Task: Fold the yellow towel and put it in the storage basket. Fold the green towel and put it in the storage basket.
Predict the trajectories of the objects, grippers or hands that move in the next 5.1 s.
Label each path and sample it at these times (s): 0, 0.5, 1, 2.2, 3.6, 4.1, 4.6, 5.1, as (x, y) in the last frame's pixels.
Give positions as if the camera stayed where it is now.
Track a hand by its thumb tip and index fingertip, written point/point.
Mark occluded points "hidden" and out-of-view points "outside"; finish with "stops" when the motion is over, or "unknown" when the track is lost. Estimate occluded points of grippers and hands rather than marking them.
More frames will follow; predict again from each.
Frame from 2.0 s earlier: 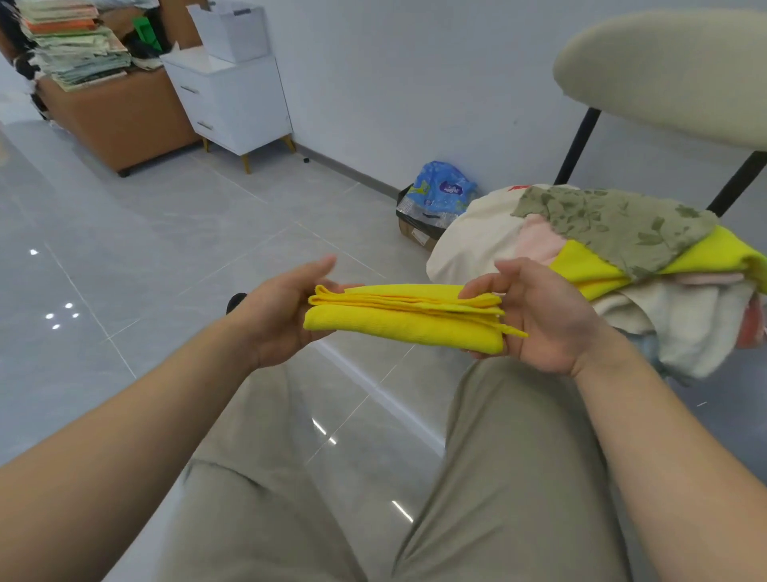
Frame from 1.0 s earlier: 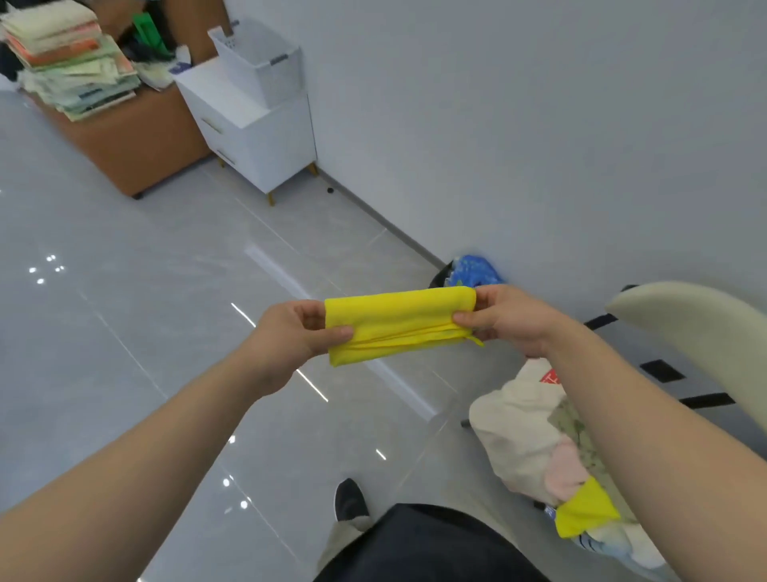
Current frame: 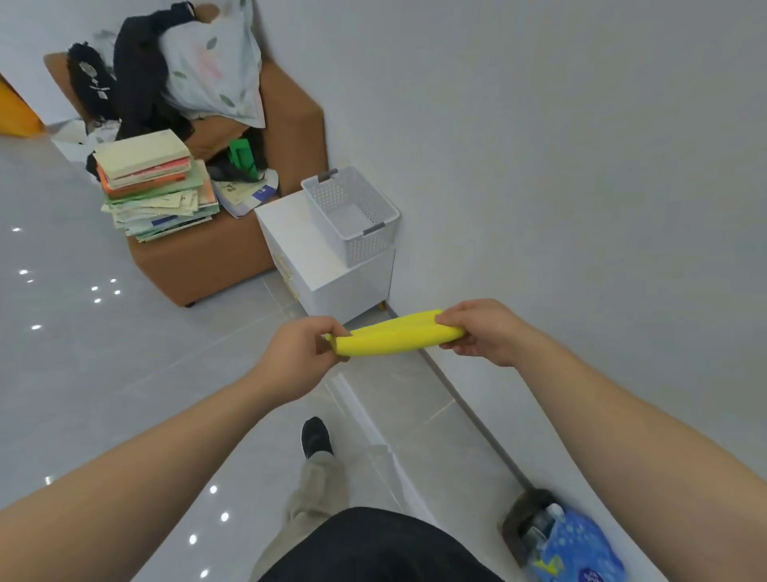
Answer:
folded yellow towel: (398, 335) (363, 192) (359, 208) (360, 244) (361, 225) (361, 225) hidden hidden
left hand: (340, 357)/(349, 350) (318, 197)/(343, 192) (343, 209)/(342, 216) (352, 249)/(354, 255) (324, 182)/(330, 195) (379, 295)/(375, 311) outside outside
right hand: (434, 322)/(442, 324) (395, 179)/(381, 176) (371, 201)/(369, 200) (373, 230)/(375, 232) (369, 171)/(366, 177) (385, 355)/(385, 350) outside unknown

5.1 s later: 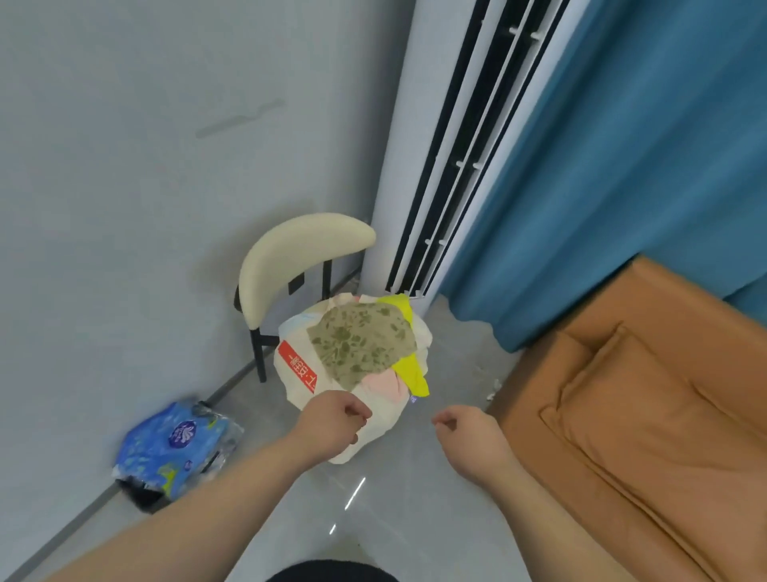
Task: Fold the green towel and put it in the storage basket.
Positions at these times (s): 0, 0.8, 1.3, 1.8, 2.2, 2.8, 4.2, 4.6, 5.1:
green leaf-patterned towel: (361, 340) (361, 340) (363, 339) (408, 353) (433, 437) (382, 518) (380, 523) (388, 512) (387, 531)
left hand: (357, 416)/(369, 418) (391, 348)/(388, 344) (385, 363)/(380, 356) (457, 370)/(428, 382) (468, 458)/(469, 458) (401, 542)/(403, 534) (389, 533)/(386, 528) (392, 527)/(389, 517) (394, 530)/(390, 523)
right hand: (444, 424)/(433, 426) (423, 307)/(418, 306) (406, 329)/(395, 327) (455, 346)/(447, 347) (476, 424)/(481, 409) (389, 475)/(397, 474) (390, 517)/(390, 516) (396, 515)/(392, 525) (391, 498)/(389, 511)

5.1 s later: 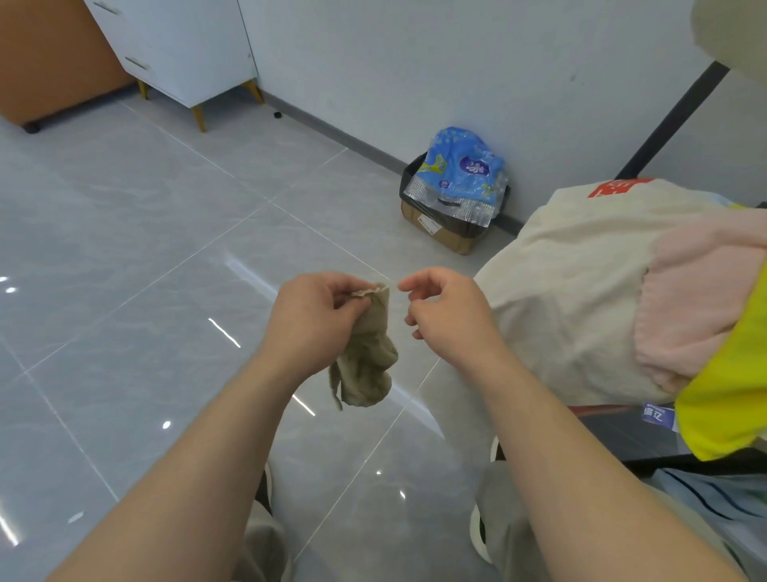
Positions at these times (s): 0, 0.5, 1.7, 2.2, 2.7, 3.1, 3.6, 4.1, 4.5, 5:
green leaf-patterned towel: (364, 348) (363, 337) (378, 339) (382, 337) (386, 344) (387, 335) (385, 340) (388, 371) (411, 345) (413, 344)
left hand: (363, 296)/(376, 289) (354, 291)/(370, 283) (314, 289)/(327, 289) (326, 291)/(335, 294) (328, 292)/(338, 293) (330, 288)/(340, 291) (356, 299)/(356, 290) (394, 330)/(378, 310) (394, 325)/(404, 308) (398, 327)/(410, 313)
right hand: (418, 307)/(396, 290) (400, 329)/(395, 316) (390, 304)/(404, 310) (397, 316)/(406, 311) (411, 303)/(418, 302) (417, 302)/(410, 275) (404, 308)/(423, 303) (389, 314)/(391, 313) (436, 269)/(433, 271) (447, 261)/(444, 263)

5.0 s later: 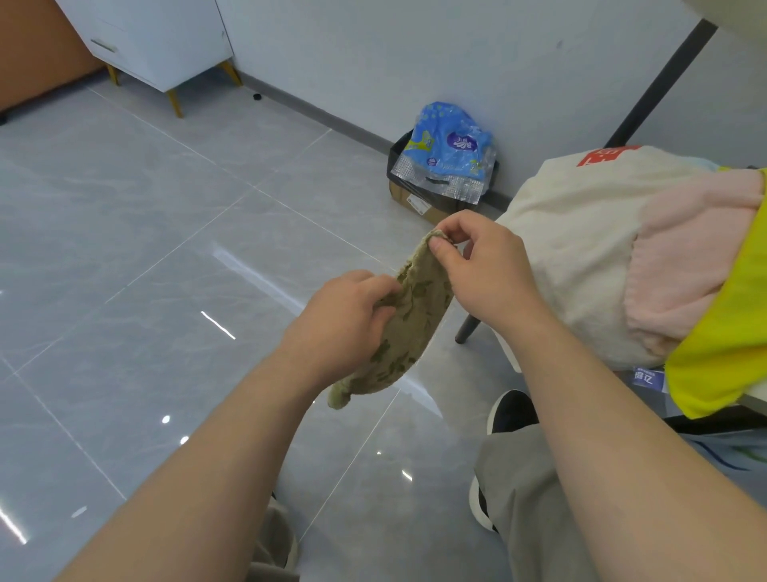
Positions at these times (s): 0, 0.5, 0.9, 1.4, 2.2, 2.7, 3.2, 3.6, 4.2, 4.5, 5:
green leaf-patterned towel: (405, 320) (415, 287) (420, 306) (419, 316) (419, 306) (404, 302) (362, 347) (385, 353) (384, 353) (388, 333) (400, 311)
left hand: (389, 304)/(400, 290) (379, 320)/(376, 320) (366, 311)/(407, 291) (409, 351)/(355, 343) (335, 312)/(339, 316) (311, 295)/(298, 277) (346, 309)/(342, 306) (368, 340)/(353, 302) (368, 329)/(343, 299) (361, 342)/(352, 292) (355, 338)/(352, 316)
right hand: (436, 235)/(433, 237) (466, 218)/(464, 221) (496, 212)/(497, 218) (502, 214)/(503, 224) (531, 232)/(531, 234) (518, 241)/(516, 237) (359, 314)/(364, 271) (376, 318)/(371, 312) (360, 322)/(361, 305) (381, 288)/(387, 281) (415, 254)/(424, 251)

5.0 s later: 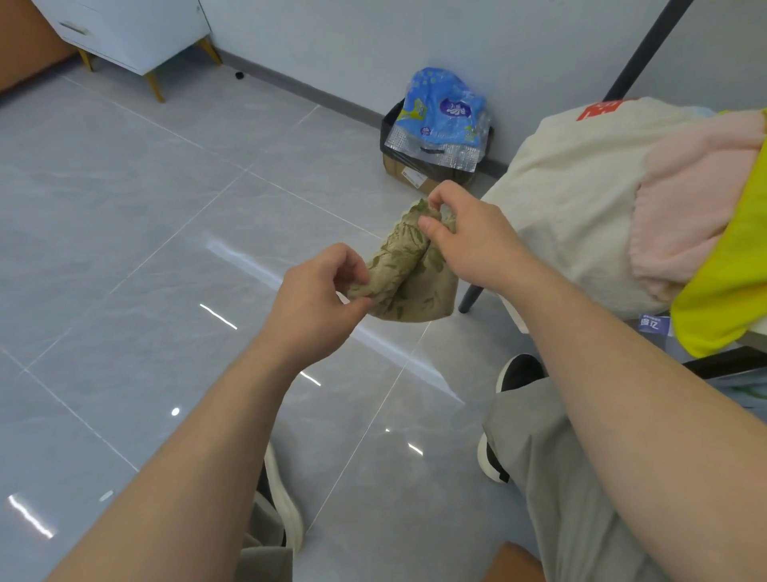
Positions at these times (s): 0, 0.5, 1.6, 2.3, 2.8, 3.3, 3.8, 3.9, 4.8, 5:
green leaf-patterned towel: (410, 274) (414, 269) (400, 275) (369, 291) (364, 243) (359, 217) (366, 261) (369, 268) (377, 288) (378, 302)
left hand: (367, 302)/(363, 280) (372, 296)/(362, 284) (353, 296)/(344, 268) (314, 274)/(316, 265) (250, 233)/(257, 238) (200, 193)/(208, 200) (242, 221)/(245, 236) (254, 226)/(246, 232) (296, 262)/(298, 242) (316, 273)/(314, 241)
right hand: (421, 215)/(429, 213) (426, 213)/(434, 212) (405, 227)/(414, 224) (436, 257)/(421, 222) (465, 203)/(465, 207) (485, 146)/(490, 140) (465, 190)/(476, 202) (466, 190)/(482, 198) (477, 230)/(437, 226) (443, 239)/(425, 212)

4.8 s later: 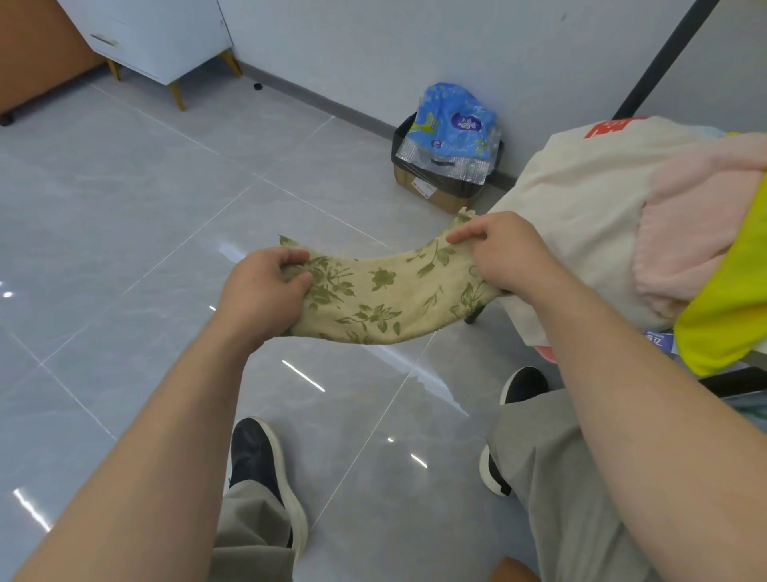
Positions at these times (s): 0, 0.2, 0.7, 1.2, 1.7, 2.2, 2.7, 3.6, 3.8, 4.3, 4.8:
green leaf-patterned towel: (383, 296) (383, 310) (382, 313) (375, 307) (378, 333) (378, 346) (381, 342) (382, 319) (378, 320) (368, 320) (382, 293)
left hand: (306, 268)/(309, 250) (325, 279)/(324, 249) (366, 299)/(394, 265) (381, 315)/(390, 255) (363, 319)/(406, 285) (366, 327)/(406, 272) (369, 328)/(385, 269) (333, 308)/(350, 285) (340, 296)/(345, 289) (366, 273)/(355, 277) (361, 286)/(352, 293)
right hand: (482, 243)/(443, 238) (449, 251)/(432, 224) (402, 284)/(369, 261) (409, 290)/(373, 257) (394, 283)/(393, 279) (395, 283)/(394, 267) (398, 289)/(383, 270) (416, 289)/(398, 283) (385, 309)/(393, 289) (376, 305)/(386, 298) (392, 261)/(408, 268)

